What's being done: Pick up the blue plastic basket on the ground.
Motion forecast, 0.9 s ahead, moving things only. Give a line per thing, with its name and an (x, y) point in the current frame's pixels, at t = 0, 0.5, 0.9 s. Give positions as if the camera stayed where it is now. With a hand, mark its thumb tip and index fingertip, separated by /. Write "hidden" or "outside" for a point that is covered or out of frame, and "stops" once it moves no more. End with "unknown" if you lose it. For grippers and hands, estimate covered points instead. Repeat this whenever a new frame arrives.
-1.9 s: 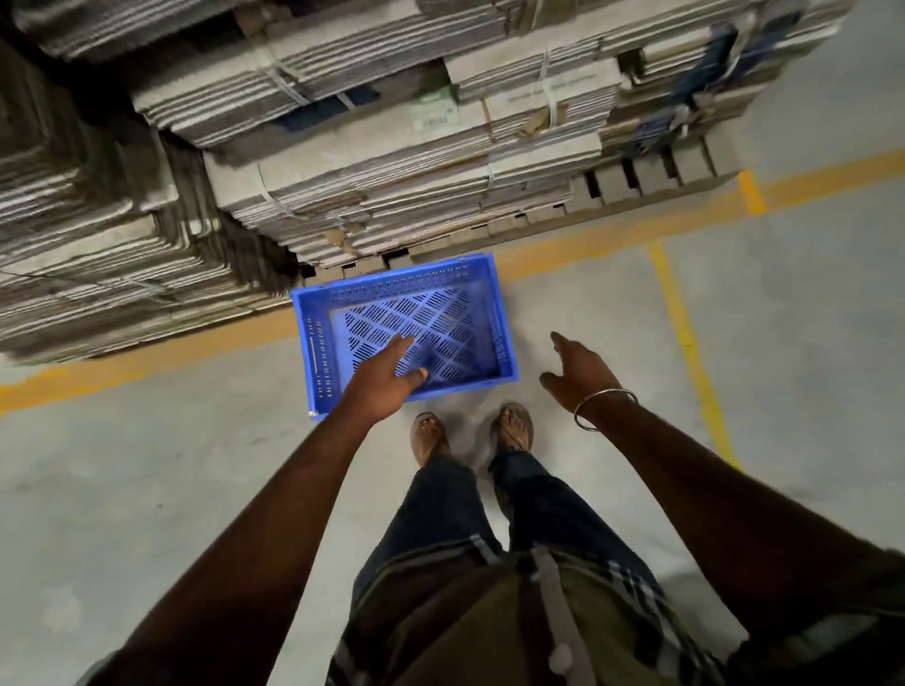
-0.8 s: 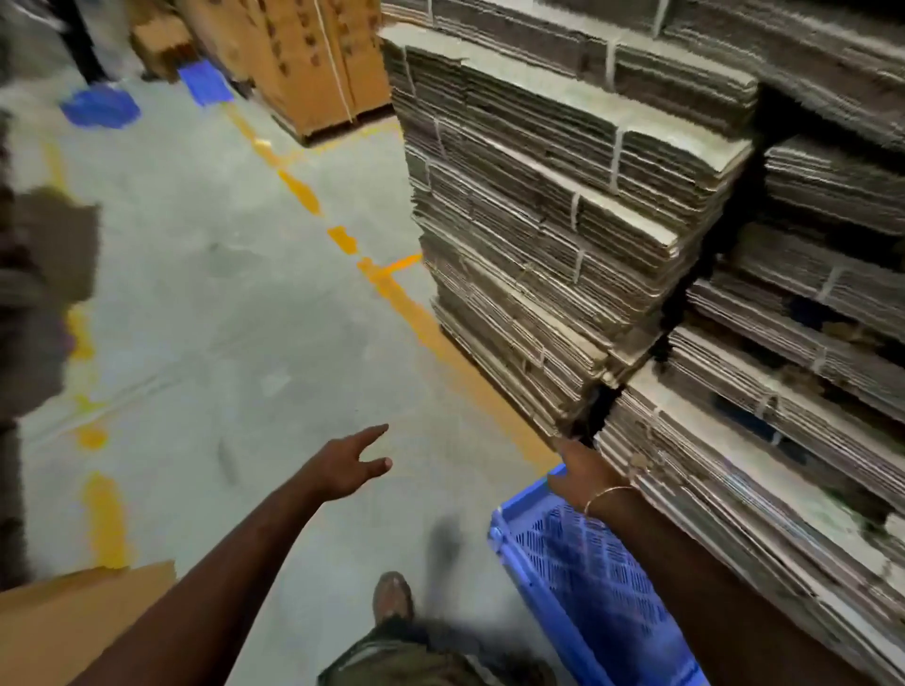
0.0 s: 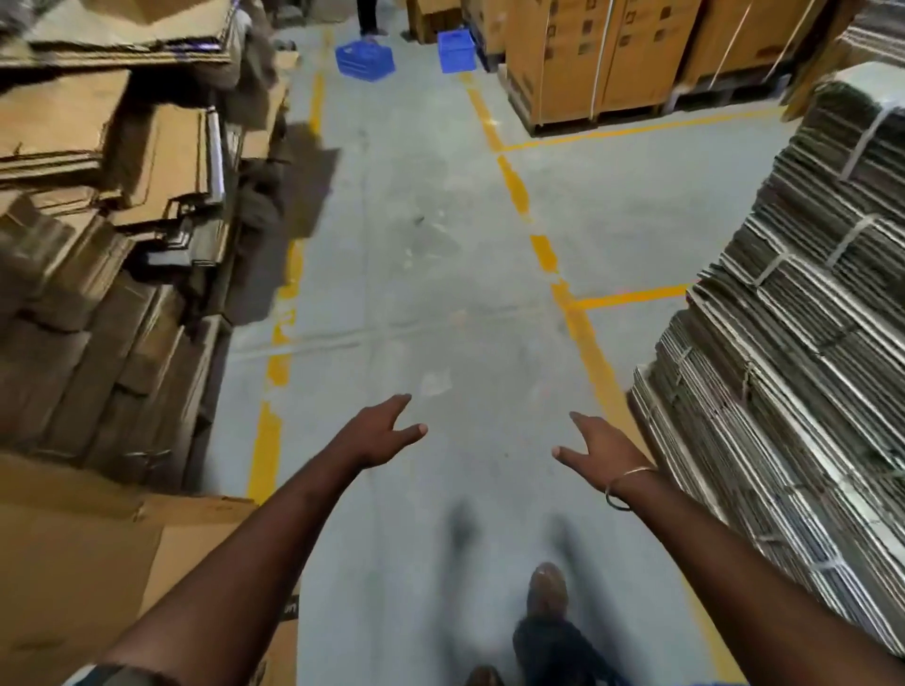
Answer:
left hand: (423, 427)/(407, 394) (430, 272)/(413, 260) (401, 203)/(387, 202)
right hand: (555, 451)/(574, 414) (527, 281)/(539, 263) (489, 205)/(500, 196)

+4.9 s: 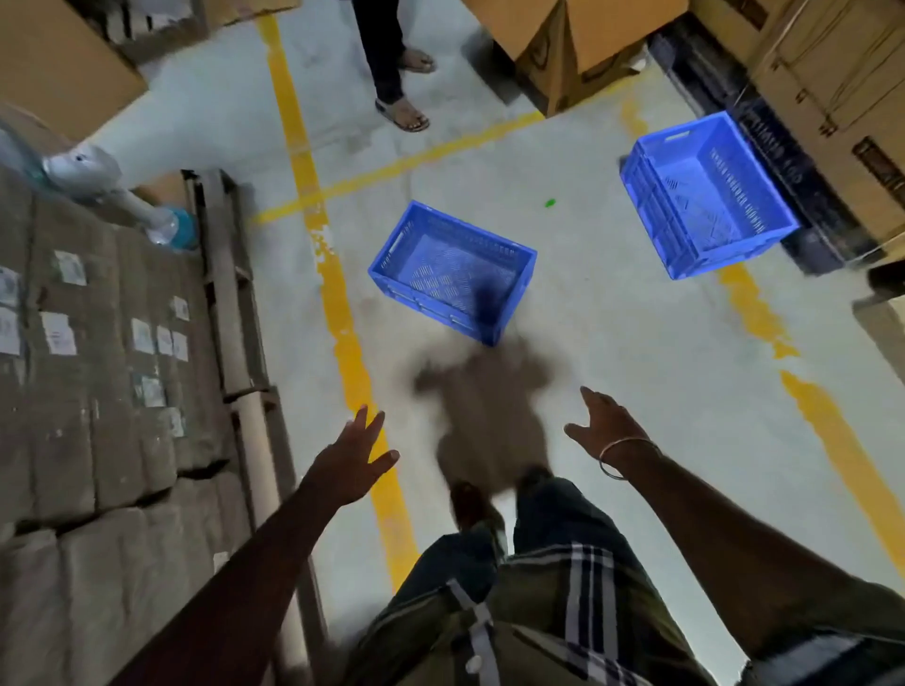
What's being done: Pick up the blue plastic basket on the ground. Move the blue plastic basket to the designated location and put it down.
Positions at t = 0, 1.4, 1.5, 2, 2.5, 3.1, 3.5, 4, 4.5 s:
blue perforated plastic basket: (452, 272) (463, 276) (476, 287) (505, 310) (504, 319) (563, 339) (691, 411) outside outside
left hand: (399, 449)/(379, 411) (435, 328)/(433, 317) (440, 325)/(437, 311) (442, 316)/(423, 301) (432, 297)/(425, 291) (492, 260)/(491, 247) (666, 280)/(668, 270) outside outside
right hand: (567, 431)/(585, 392) (510, 323)/(531, 299) (530, 331)/(549, 305) (568, 348)/(583, 318) (574, 352)/(591, 325) (618, 459)/(676, 440) (730, 588)/(814, 617) outside outside

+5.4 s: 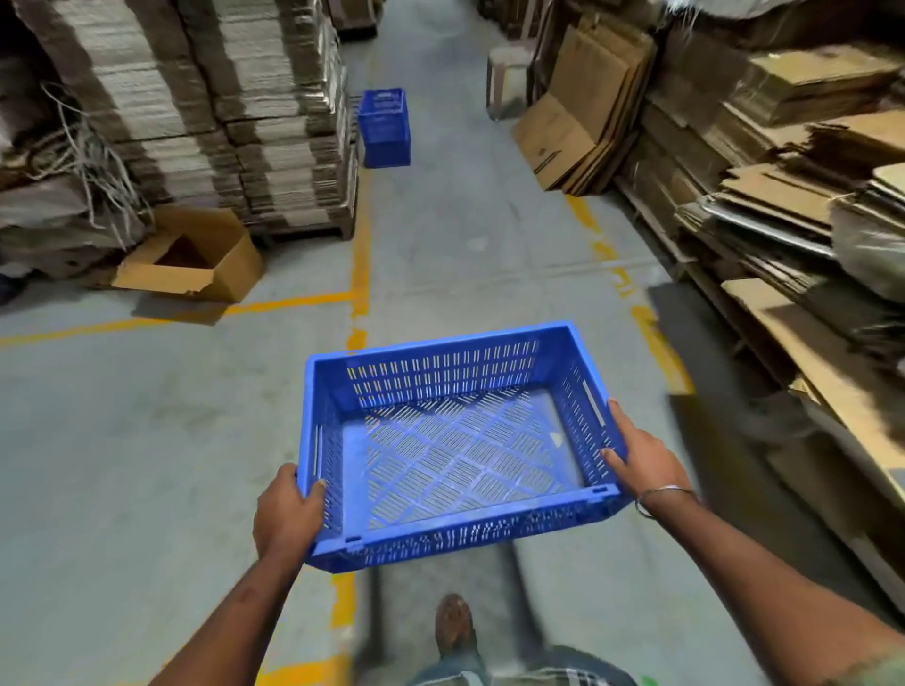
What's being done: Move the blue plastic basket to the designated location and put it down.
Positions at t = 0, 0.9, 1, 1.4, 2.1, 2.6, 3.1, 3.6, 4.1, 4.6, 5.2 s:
blue perforated plastic basket: (460, 446) (448, 195) (448, 179) (456, 122) (488, 63) (478, 42) (463, 24) (429, 15) (394, 23) (383, 43) (373, 60)
left hand: (319, 484)/(303, 483) (367, 212)/(359, 213) (370, 198)/(362, 197) (390, 135)/(384, 134) (439, 76)/(434, 75) (435, 53)/(432, 52) (425, 35)/(421, 34) (403, 29)/(400, 28) (377, 31)/(374, 36) (380, 46)/(382, 48) (380, 72)/(379, 72)
right hand: (603, 451)/(613, 400) (537, 202)/(544, 178) (533, 185)/(539, 163) (527, 128)/(534, 111) (545, 65)/(552, 54) (526, 40)/(532, 32) (503, 25)/(508, 21) (464, 11)/(464, 6) (423, 16)/(423, 16) (402, 34)/(396, 40) (390, 51)/(380, 44)

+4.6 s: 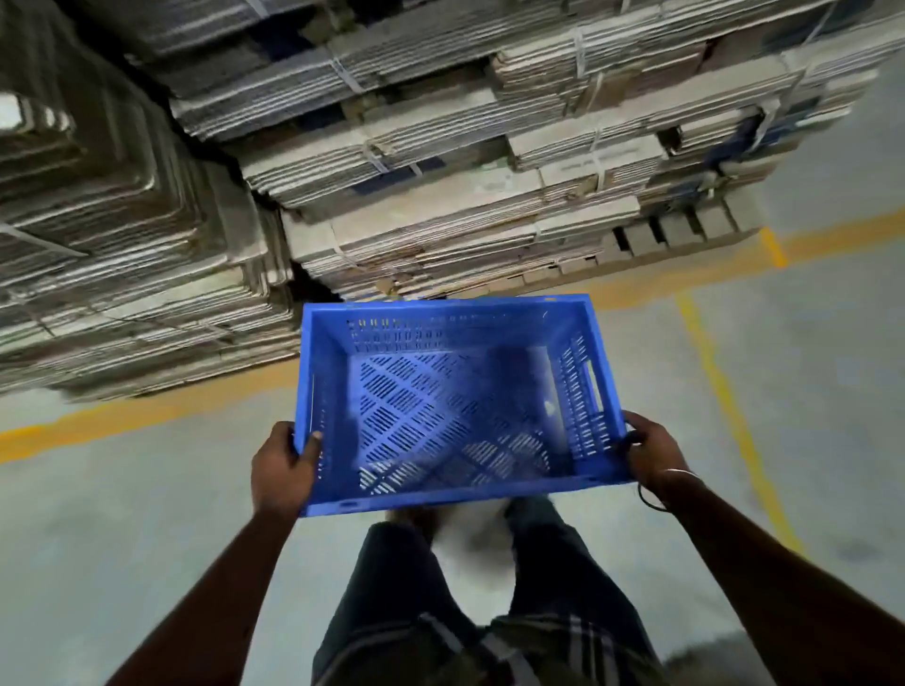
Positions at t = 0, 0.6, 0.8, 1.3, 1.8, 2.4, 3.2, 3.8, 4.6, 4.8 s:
blue perforated plastic basket: (458, 405) (455, 369) (457, 363) (452, 362) (450, 368) stops
left hand: (315, 435)/(304, 443) (349, 412)/(339, 411) (352, 406)/(345, 402) (350, 411)/(340, 408) (344, 412)/(336, 409) (345, 417)/(340, 408) (345, 418)/(341, 411) (346, 417)/(339, 410) (428, 411)/(421, 371) (466, 370)/(449, 318)
right hand: (634, 458)/(612, 422) (591, 394)/(578, 359) (587, 388)/(576, 356) (580, 388)/(578, 367) (569, 385)/(573, 377) (570, 390)/(576, 381) (575, 397)/(581, 378) (575, 399)/(580, 382) (608, 381)/(618, 354) (670, 346)/(679, 316)

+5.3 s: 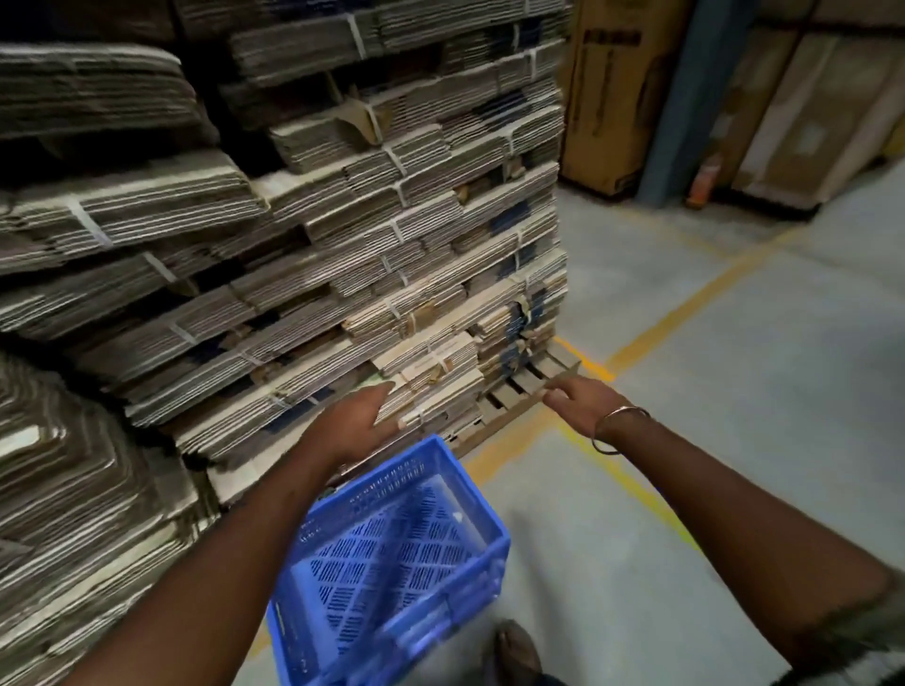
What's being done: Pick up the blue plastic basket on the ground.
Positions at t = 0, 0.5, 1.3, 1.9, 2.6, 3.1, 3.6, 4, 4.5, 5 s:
left hand: (403, 421)/(392, 382) (528, 475)/(508, 432) (827, 536)/(794, 483) (800, 423)/(790, 399) (761, 315)/(743, 311) outside outside outside outside (875, 198)/(852, 201)
right hand: (544, 393)/(545, 394) (690, 466)/(689, 479) outside outside (883, 372)/outside outside outside outside outside outside

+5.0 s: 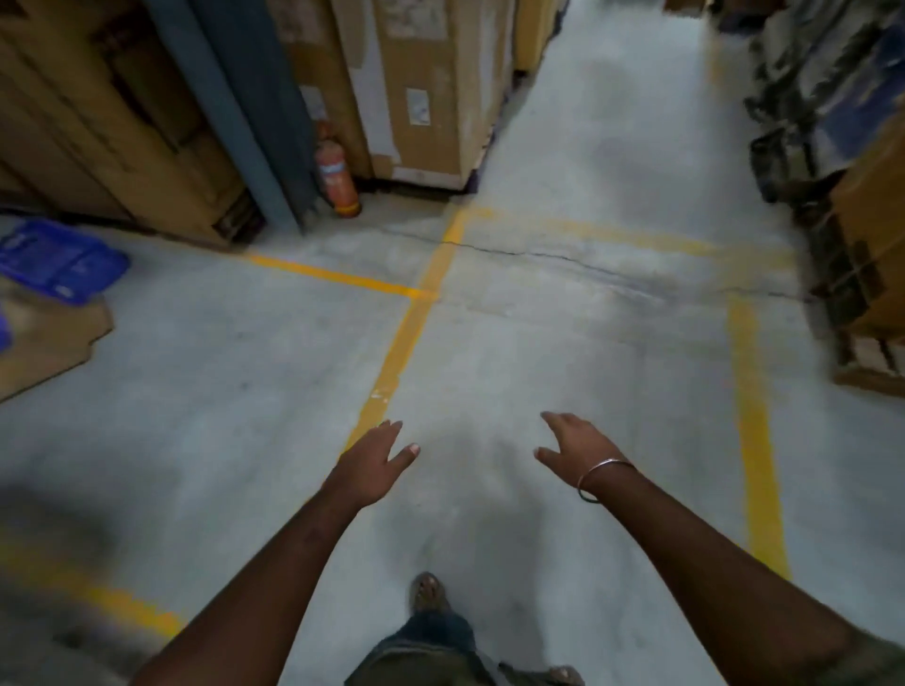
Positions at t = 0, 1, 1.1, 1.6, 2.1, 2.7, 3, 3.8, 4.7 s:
left hand: (416, 447)/(399, 423) (134, 317)/(122, 327) (109, 310)/(97, 320) outside outside outside outside outside outside
right hand: (537, 452)/(546, 416) (239, 278)/(239, 261) (211, 271)/(212, 255) (68, 255)/(73, 242) outside outside outside outside outside

